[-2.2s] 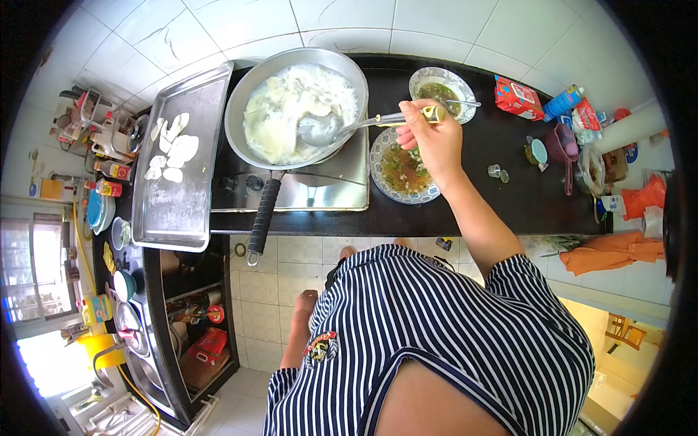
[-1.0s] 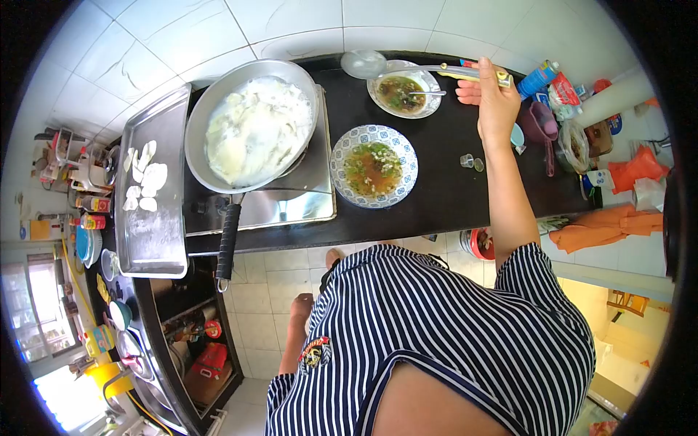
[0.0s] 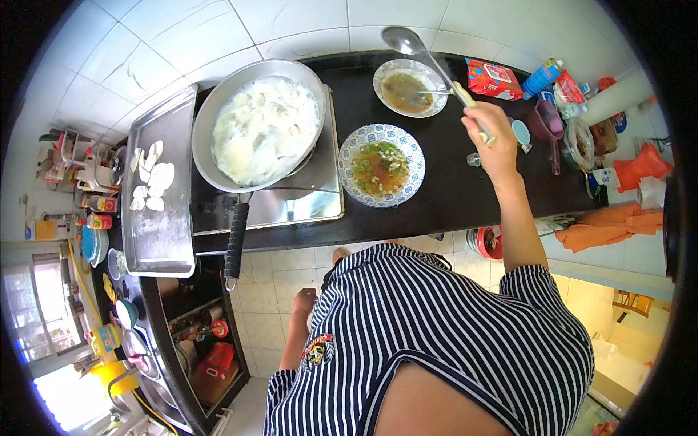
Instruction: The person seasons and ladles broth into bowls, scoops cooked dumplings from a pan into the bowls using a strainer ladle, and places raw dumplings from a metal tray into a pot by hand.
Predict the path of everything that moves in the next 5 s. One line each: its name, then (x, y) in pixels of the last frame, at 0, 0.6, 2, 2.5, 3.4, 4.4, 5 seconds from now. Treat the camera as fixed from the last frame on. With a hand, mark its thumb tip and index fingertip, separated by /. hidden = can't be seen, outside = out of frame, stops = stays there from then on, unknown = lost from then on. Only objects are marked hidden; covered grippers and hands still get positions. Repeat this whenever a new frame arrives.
steel ladle with yellow handle: (441, 72) (318, 142) (318, 137) (330, 118) (452, 169) (446, 177) (451, 178)
left hand: (314, 290)/(313, 289) (311, 297)/(311, 296) (312, 305)/(311, 301) (313, 303)/(313, 300) (311, 288)/(311, 287) (346, 299)/(347, 297) (377, 305)/(377, 303)
right hand: (464, 119)/(469, 108) (342, 123)/(348, 124) (347, 108)/(352, 117) (380, 90)/(378, 98) (497, 177)/(494, 174) (473, 200)/(475, 192) (475, 196)/(477, 188)

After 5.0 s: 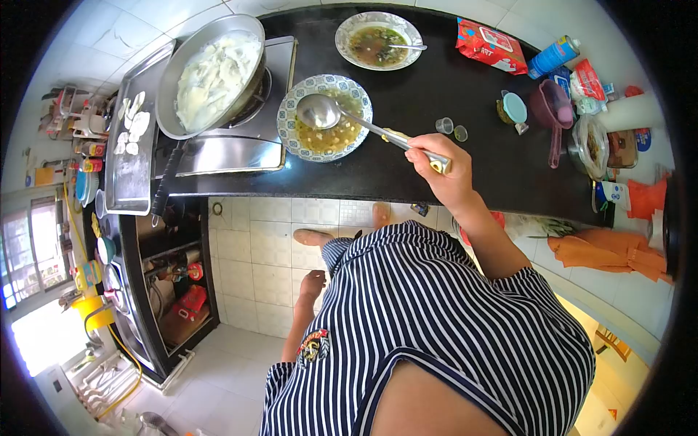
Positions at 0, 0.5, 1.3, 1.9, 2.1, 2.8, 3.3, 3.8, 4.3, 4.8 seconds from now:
steel ladle with yellow handle: (375, 129) (370, 122) (385, 143) (377, 119) (371, 133) (431, 115) (415, 104) (406, 108) (363, 120) (363, 120)
left hand: (322, 274)/(324, 272) (303, 273)/(305, 271) (307, 269)/(308, 265) (310, 271)/(312, 270) (310, 275)/(313, 273) (314, 270)/(316, 267) (315, 271)/(316, 269) (306, 281)/(309, 280) (239, 299)/(243, 299) (145, 258)/(154, 262)
right hand: (411, 155)/(412, 144) (406, 148)/(407, 139) (421, 173)/(424, 162) (408, 160)/(413, 146) (407, 172)/(410, 158) (444, 185)/(441, 176) (431, 173)/(430, 161) (418, 184)/(412, 170) (281, 248)/(283, 245) (282, 248)/(286, 246)

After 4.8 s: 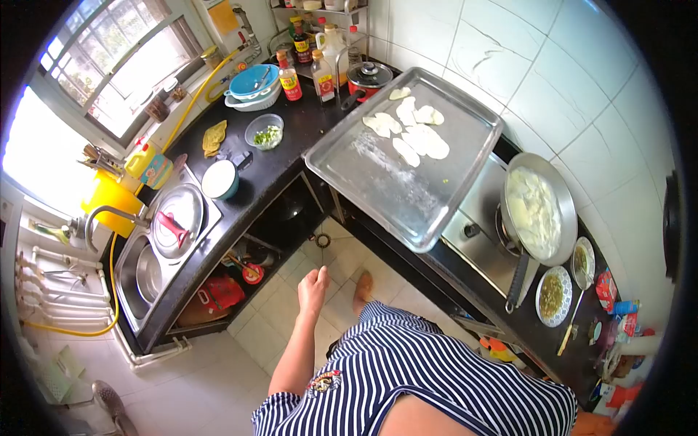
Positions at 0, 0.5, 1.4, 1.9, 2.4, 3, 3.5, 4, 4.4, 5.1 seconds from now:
clear seasoning jar with yellow powder: hidden outside outside (305, 18) (322, 122) (287, 99) (257, 104) (230, 105) (224, 102) (234, 98)
clear round jar lid: hidden hidden outside (324, 41) (335, 147) (377, 155) (315, 126) stops
left hand: (324, 269)/(325, 279) (281, 100)/(269, 92) outside (325, 51)/(319, 34) (326, 160)/(331, 128) (303, 139)/(298, 112) (276, 140)/(266, 118) (249, 136)/(239, 120) (243, 129)/(233, 116) (251, 129)/(245, 112)
right hand: (454, 350)/(453, 349) (410, 310)/(410, 308) (357, 295)/(357, 303) (342, 126)/(354, 124) (319, 141)/(324, 115) (366, 161)/(372, 138) (307, 129)/(309, 111) outside outside outside

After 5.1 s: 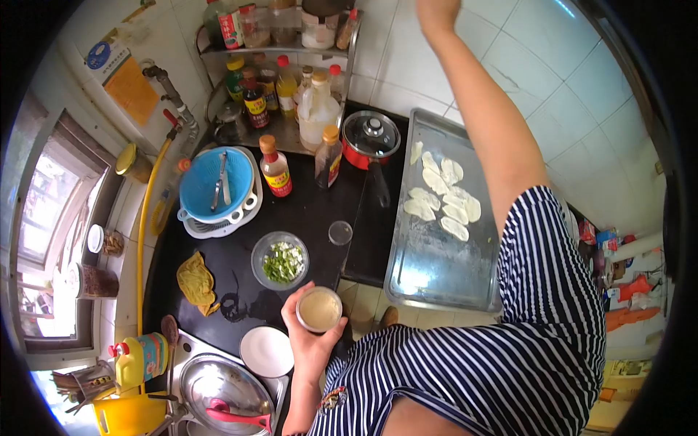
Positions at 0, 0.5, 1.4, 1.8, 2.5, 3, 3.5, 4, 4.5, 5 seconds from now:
clear seasoning jar with yellow powder: (318, 310) (385, 299) (510, 335) (531, 326) (550, 321) (581, 336) (592, 331) (593, 328) (594, 326) (595, 320)
long gold spoon: hidden (449, 293) (552, 335) (571, 326) (604, 301) (602, 276) (600, 272) (593, 272) (591, 273) (596, 259)
left hand: (346, 320)/(303, 292) (402, 315)/(374, 277) (512, 346)/(510, 321) (530, 340)/(534, 311) (550, 329)/(550, 305) (583, 340)/(581, 323) (592, 336)/(591, 318) (595, 332)/(590, 315) (595, 331)/(592, 313) (596, 326)/(592, 308)
right hand: outside (492, 289)/(482, 279) (557, 342)/(556, 338) (581, 327)/(579, 324) (609, 313)/(608, 309) (604, 280)/(605, 278) (603, 276)/(603, 274) (598, 276)/(596, 275) (597, 276)/(595, 274) (601, 263)/(599, 261)

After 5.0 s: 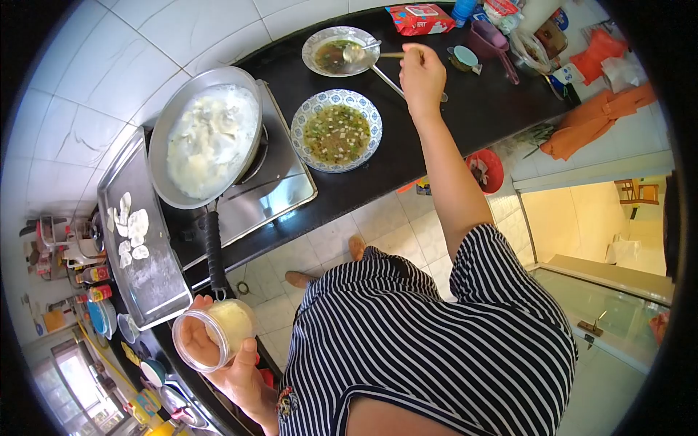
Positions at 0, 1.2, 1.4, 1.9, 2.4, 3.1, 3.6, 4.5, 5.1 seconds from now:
clear seasoning jar with yellow powder: (215, 332) (179, 379) (170, 395) (150, 391) (126, 370) (110, 353) (111, 341) (110, 293) (114, 287)
clear round jar lid: (130, 295) (130, 295) (130, 295) (130, 295) (130, 295) (130, 295) (124, 304) (108, 290) (108, 289)
long gold spoon: (383, 54) (153, 385) (158, 409) (107, 354) (45, 280) hidden hidden hidden hidden
left hand: (250, 338)/(184, 308) (195, 384)/(168, 373) (181, 399)/(163, 390) (157, 392)/(146, 388) (129, 369)/(124, 365) (110, 352)/(108, 350) (111, 342)/(110, 339) (116, 292)/(106, 294) (123, 328)/(113, 325)
right hand: (409, 48)/(403, 49) (162, 387)/(155, 389) (170, 411)/(161, 415) (100, 344)/(103, 344) (45, 277)/(45, 272) (52, 274)/(52, 269) (125, 309)/(118, 305) (96, 331)/(87, 318) (176, 353)/(174, 344)

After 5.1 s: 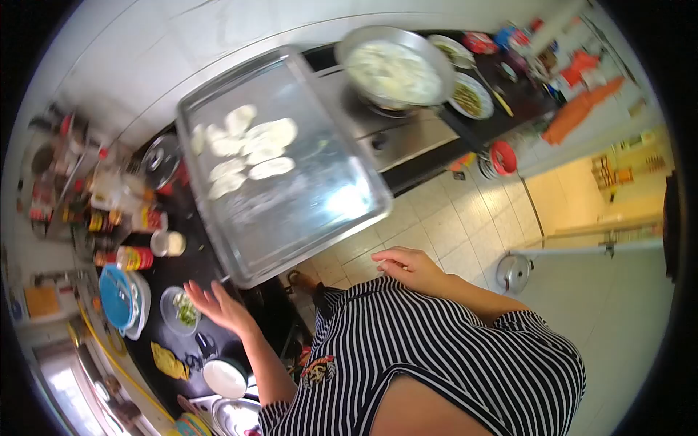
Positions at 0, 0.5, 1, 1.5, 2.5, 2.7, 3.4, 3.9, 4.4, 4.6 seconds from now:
steel ladle with yellow handle: (489, 87) (489, 87) (489, 87) (490, 83) (496, 64) (497, 72) (495, 82) (495, 80) (505, 83) (505, 86)
left hand: (214, 284)/(188, 285) (370, 320)/(363, 316) (399, 232)/(392, 229) (409, 238)/(399, 238) (466, 230)/(459, 230) (474, 231)/(466, 230) (488, 227)/(480, 228) (484, 226)/(476, 226) (486, 217)/(479, 218) (486, 215)/(478, 217)
right hand: (385, 267)/(375, 257) (509, 214)/(502, 221) (512, 152)/(509, 147) (511, 115)/(513, 101) (527, 85)/(522, 78) (525, 86)/(520, 81) (516, 74)/(509, 76) (516, 77)/(509, 77) (521, 88)/(521, 82) (519, 78)/(516, 80)

